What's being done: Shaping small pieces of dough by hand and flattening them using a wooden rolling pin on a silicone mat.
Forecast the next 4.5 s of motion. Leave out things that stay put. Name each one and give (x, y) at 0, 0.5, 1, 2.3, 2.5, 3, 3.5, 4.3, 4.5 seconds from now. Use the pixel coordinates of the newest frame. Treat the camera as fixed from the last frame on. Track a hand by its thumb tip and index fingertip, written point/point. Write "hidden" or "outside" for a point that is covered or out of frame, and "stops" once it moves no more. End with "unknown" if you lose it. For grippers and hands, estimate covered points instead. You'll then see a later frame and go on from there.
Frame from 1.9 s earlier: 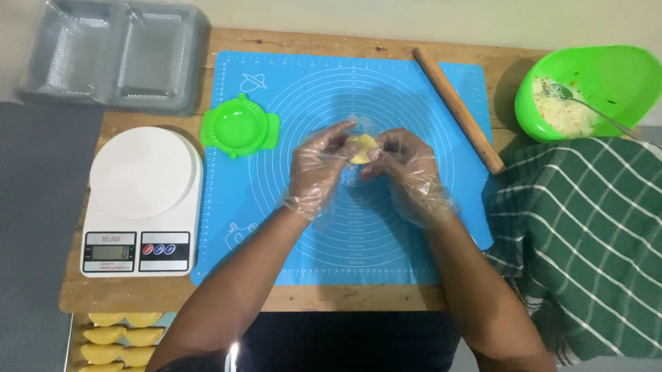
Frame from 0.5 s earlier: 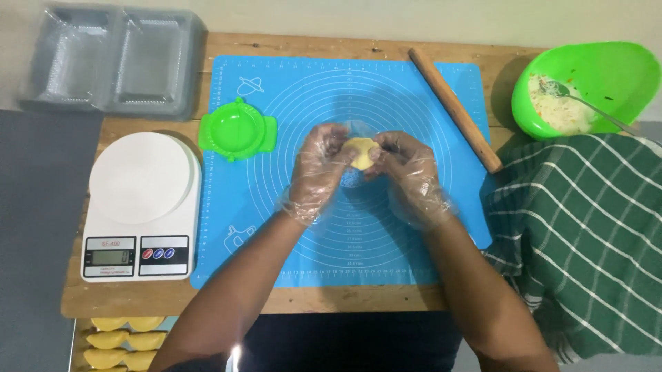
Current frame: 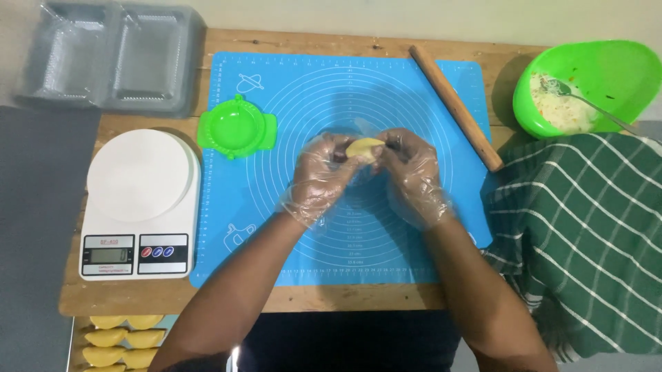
left hand: (371, 148)/(362, 132) (370, 148)/(363, 136) (372, 146)/(363, 131) (362, 149)/(355, 140) (367, 153)/(360, 140) (365, 147)/(357, 134) (374, 159)/(360, 136) (359, 132)/(354, 121) (359, 138)/(358, 131)
right hand: (369, 147)/(373, 141) (365, 149)/(369, 144) (365, 147)/(369, 141) (363, 153)/(367, 150) (361, 154)/(366, 149) (370, 145)/(370, 146) (360, 154)/(367, 135) (359, 154)/(366, 146) (356, 160)/(366, 151)

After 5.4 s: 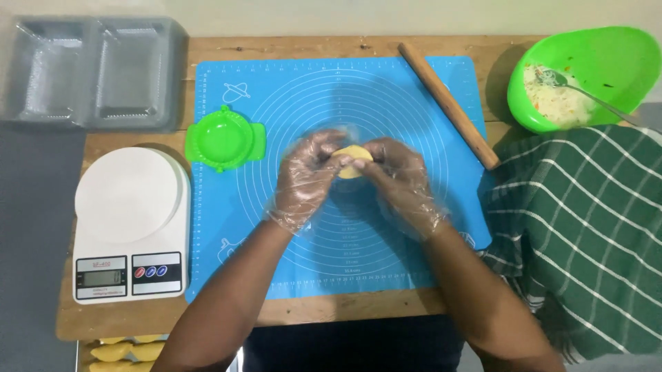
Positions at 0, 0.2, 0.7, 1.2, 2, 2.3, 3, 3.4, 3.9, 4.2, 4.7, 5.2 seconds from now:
left hand: (354, 149)/(348, 129) (353, 153)/(342, 133) (356, 167)/(347, 155) (359, 167)/(351, 151) (361, 166)/(352, 149) (356, 166)/(343, 149) (354, 167)/(345, 148) (355, 167)/(345, 147) (363, 169)/(349, 152) (355, 165)/(346, 147) (360, 163)/(353, 147) (345, 156)/(341, 144)

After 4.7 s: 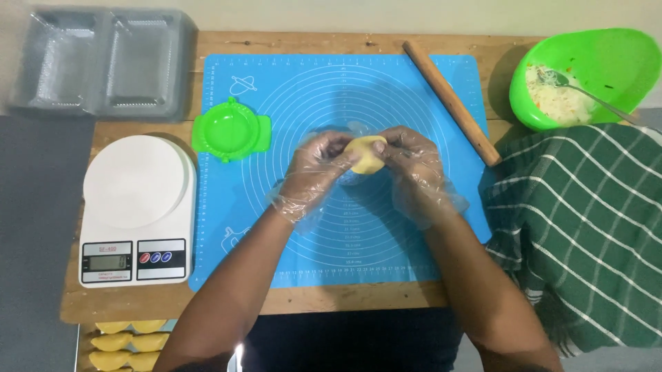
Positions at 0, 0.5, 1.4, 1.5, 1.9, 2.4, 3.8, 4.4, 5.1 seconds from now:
left hand: (367, 153)/(360, 138) (352, 147)/(348, 135) (370, 159)/(362, 142) (356, 153)/(349, 140) (353, 150)/(351, 144) (355, 149)/(349, 131) (358, 146)/(349, 135) (359, 156)/(351, 145) (358, 154)/(349, 141)

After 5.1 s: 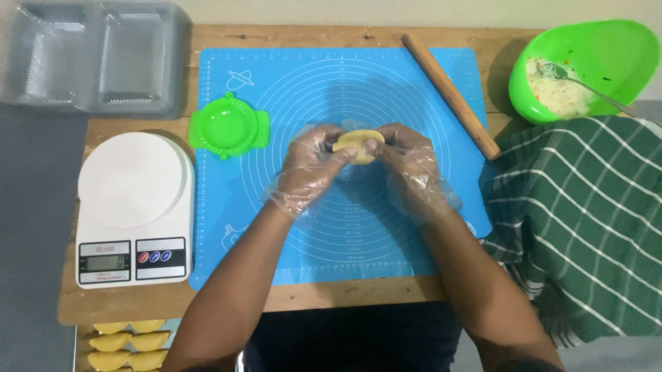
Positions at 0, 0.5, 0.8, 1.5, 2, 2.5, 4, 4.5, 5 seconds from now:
left hand: (360, 146)/(350, 134) (351, 138)/(346, 128) (349, 126)/(344, 120) (355, 138)/(356, 134) (363, 154)/(356, 137) (348, 136)/(343, 121) (358, 146)/(355, 133) (348, 134)/(346, 128) (357, 140)/(349, 129)
right hand: (359, 139)/(361, 136) (352, 145)/(355, 139) (357, 143)/(361, 137) (352, 150)/(354, 149) (358, 137)/(360, 137) (351, 150)/(357, 140) (366, 135)/(367, 138) (356, 147)/(360, 132) (349, 151)/(356, 138)

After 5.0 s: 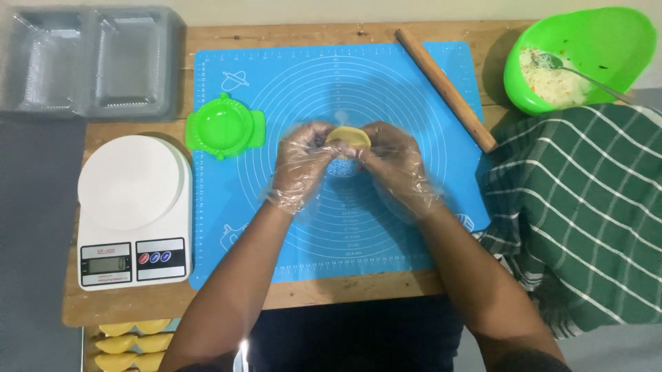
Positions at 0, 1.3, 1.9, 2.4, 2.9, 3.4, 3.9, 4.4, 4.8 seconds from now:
left hand: (350, 137)/(342, 126) (361, 144)/(354, 129) (349, 134)/(345, 118) (352, 130)/(348, 117) (348, 136)/(345, 128) (338, 129)/(340, 125) (350, 133)/(342, 116) stops
right hand: (342, 148)/(348, 134) (357, 137)/(360, 137) (355, 132)/(357, 123) (357, 135)/(359, 128) (357, 128)/(362, 115) (352, 136)/(356, 123) (339, 146)/(351, 124) stops

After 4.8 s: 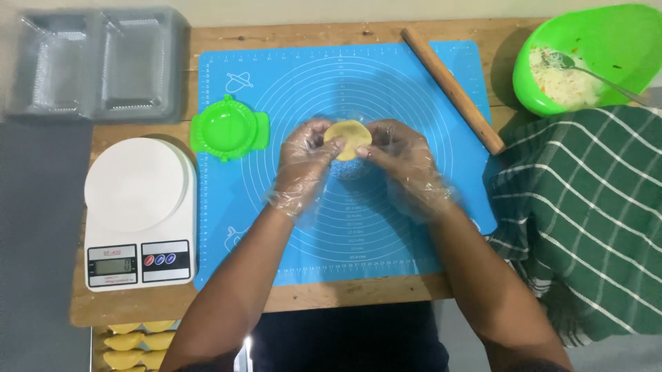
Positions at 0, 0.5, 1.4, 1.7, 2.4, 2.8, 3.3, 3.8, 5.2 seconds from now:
small yellow dough disc: (348, 139) (350, 150) (348, 146) (352, 147) (351, 152) (355, 153) (350, 151) (353, 146) (357, 161)
left hand: (351, 142)/(342, 123) (358, 146)/(348, 125) (352, 144)/(342, 129) (344, 127)/(344, 130) (352, 133)/(350, 127) (353, 145)/(347, 134) (357, 144)/(352, 132) (354, 147)/(350, 134) (421, 190)/(443, 196)
right hand: (345, 151)/(354, 131) (348, 146)/(354, 139) (347, 145)/(354, 134) (350, 145)/(357, 135) (349, 151)/(356, 140) (351, 141)/(353, 134) (346, 155)/(352, 138) (348, 151)/(355, 140) (419, 121)/(452, 62)

